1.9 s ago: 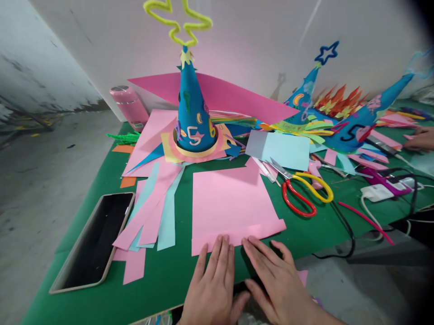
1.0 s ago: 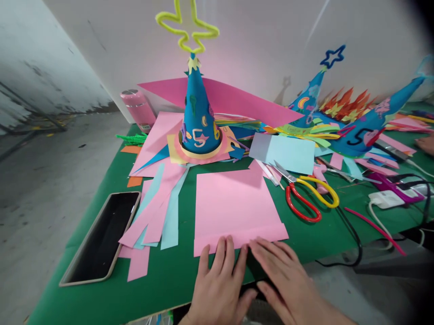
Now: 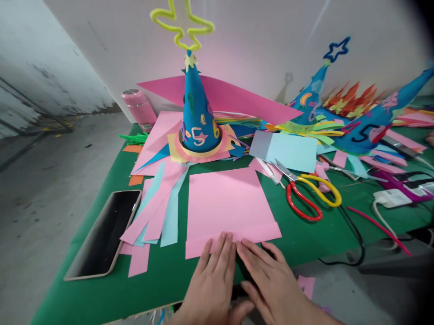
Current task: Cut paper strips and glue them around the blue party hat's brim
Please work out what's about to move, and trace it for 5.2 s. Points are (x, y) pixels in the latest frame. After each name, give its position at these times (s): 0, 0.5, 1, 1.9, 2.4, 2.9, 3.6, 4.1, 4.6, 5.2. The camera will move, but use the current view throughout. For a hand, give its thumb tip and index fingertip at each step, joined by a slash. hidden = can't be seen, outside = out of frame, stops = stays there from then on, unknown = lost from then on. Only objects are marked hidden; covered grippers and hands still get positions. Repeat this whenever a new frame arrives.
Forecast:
red and yellow scissors: (302, 188) (302, 188) (302, 188) (302, 188) (302, 188) (302, 188) (302, 188) (302, 187) (300, 187) (326, 221)
left hand: (253, 302)/(238, 249) (249, 292)/(242, 247) (237, 292)/(232, 252) (191, 294)/(189, 266) (237, 296)/(238, 243) (236, 294)/(237, 243) (236, 293)/(239, 242) (239, 241)/(236, 233) (244, 239)/(245, 219) (253, 242)/(247, 231)
right hand: (251, 281)/(239, 248) (289, 263)/(278, 237) (269, 262)/(253, 246) (268, 263)/(252, 247) (254, 243)/(248, 216) (266, 237)/(258, 212) (285, 233)/(273, 212) (311, 203)/(307, 190) (313, 189)/(311, 183) (340, 224)/(326, 212)

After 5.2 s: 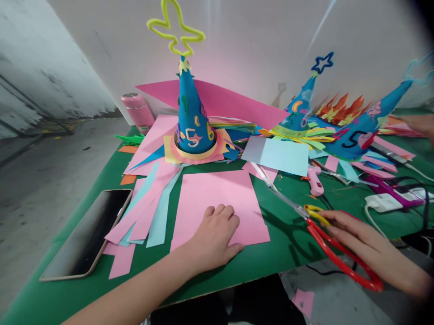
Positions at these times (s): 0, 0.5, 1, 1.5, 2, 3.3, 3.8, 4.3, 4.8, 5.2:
red and yellow scissors: (315, 224) (323, 241) (321, 244) (311, 243) (311, 244) (310, 243) (309, 244) (306, 246) (295, 247) (298, 237)
left hand: (242, 245)/(236, 234) (237, 234)/(234, 238) (237, 233)/(235, 239) (246, 236)/(256, 231) (256, 264)/(265, 232) (263, 269)/(268, 233) (259, 269)/(266, 231) unknown
right hand: (329, 227)/(316, 216) (331, 256)/(316, 226) (334, 256)/(311, 226) (321, 251)/(302, 225) (321, 253)/(302, 226) (322, 252)/(301, 225) (322, 255)/(301, 227) (317, 254)/(297, 227) (306, 256)/(289, 230) (307, 247)/(291, 219)

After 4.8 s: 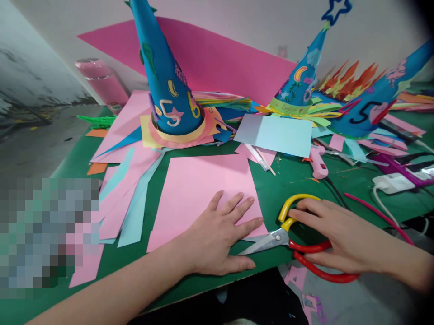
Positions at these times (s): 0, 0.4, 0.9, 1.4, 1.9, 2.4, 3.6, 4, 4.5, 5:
pink paper sheet: (207, 196) (212, 190) (213, 188) (211, 189) (212, 190) (212, 190) (211, 193) (214, 191) (214, 188) (216, 187)
red and yellow scissors: (295, 238) (298, 226) (292, 225) (284, 228) (274, 235) (317, 236) (326, 233) (291, 235) (280, 230) (279, 229)
left hand: (258, 270)/(263, 221) (257, 260)/(261, 208) (231, 230)/(250, 217) (230, 231)/(250, 217) (223, 226)/(243, 214) (232, 232)/(223, 223) (225, 224)/(229, 222) (233, 217)/(236, 216) (219, 225)/(236, 222) (212, 228)/(236, 221)
right hand: (306, 247)/(287, 218) (308, 236)/(290, 207) (303, 234)/(284, 207) (295, 236)/(276, 209) (286, 245)/(264, 218) (323, 243)/(308, 214) (334, 239)/(318, 212) (301, 243)/(286, 213) (289, 239)/(273, 210) (289, 236)/(273, 211)

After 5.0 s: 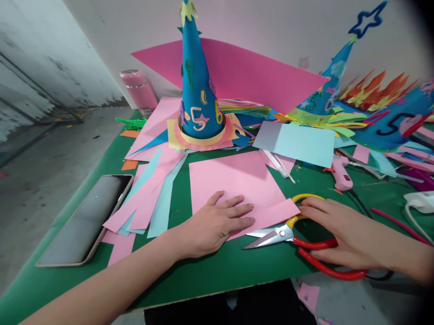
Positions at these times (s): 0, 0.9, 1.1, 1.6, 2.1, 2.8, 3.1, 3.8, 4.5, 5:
pink paper sheet: (236, 190) (235, 192) (236, 192) (235, 192) (230, 196) (231, 197) (230, 197) (238, 192) stops
red and yellow scissors: (300, 237) (285, 237) (282, 238) (270, 241) (271, 244) (259, 245) (254, 252) (305, 198) (318, 194) (312, 194)
pink paper strip: hidden hidden hidden hidden hidden hidden hidden (264, 218) (265, 221) (140, 191)
left hand: (232, 228)/(255, 224) (237, 230)/(256, 225) (239, 229)/(257, 225) (235, 228)/(256, 225) (216, 232)/(229, 227) (207, 233)/(211, 241) (215, 232)/(232, 223) (237, 238)/(231, 228) (238, 238)/(244, 232) (153, 182)/(156, 181)
right hand: (310, 245)/(292, 217) (299, 246)/(279, 220) (297, 248)/(276, 222) (286, 249)/(264, 225) (283, 252)/(262, 226) (271, 253)/(253, 233) (272, 257)/(245, 235) (300, 204)/(299, 183) (313, 202)/(310, 183) (307, 203)/(307, 185)

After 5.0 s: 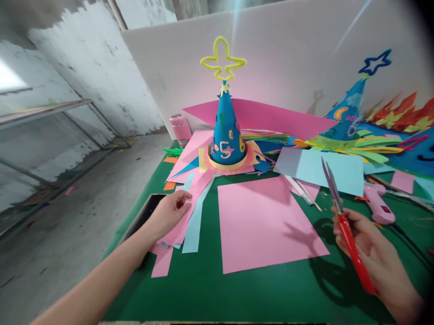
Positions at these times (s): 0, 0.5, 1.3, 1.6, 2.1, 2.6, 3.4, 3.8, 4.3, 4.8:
red and yellow scissors: (344, 224) (345, 218) (347, 210) stops
left hand: (192, 202)/(192, 200) (261, 278)/(261, 236) (239, 262)/(249, 261) (241, 259)/(245, 273) (263, 290)/(275, 264) outside/(277, 267) (270, 323)/(276, 266) outside/(275, 265) outside/(278, 267) (247, 317)/(255, 255)

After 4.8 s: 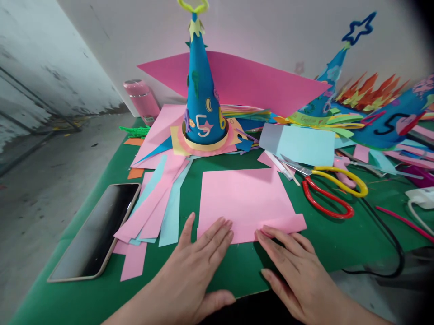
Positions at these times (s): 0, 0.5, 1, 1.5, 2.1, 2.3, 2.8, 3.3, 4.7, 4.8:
left hand: (234, 298)/(239, 237) (212, 294)/(211, 239) (255, 303)/(243, 243) (252, 296)/(242, 241) (275, 294)/(263, 241) (274, 284)/(261, 243) (237, 262)/(231, 256) (254, 237)/(244, 240) (176, 273)/(196, 263) (189, 272)/(202, 263)
right hand: (269, 270)/(255, 237) (270, 272)/(256, 239) (263, 272)/(247, 246) (298, 269)/(287, 235) (288, 259)/(270, 234) (286, 254)/(267, 236) stops

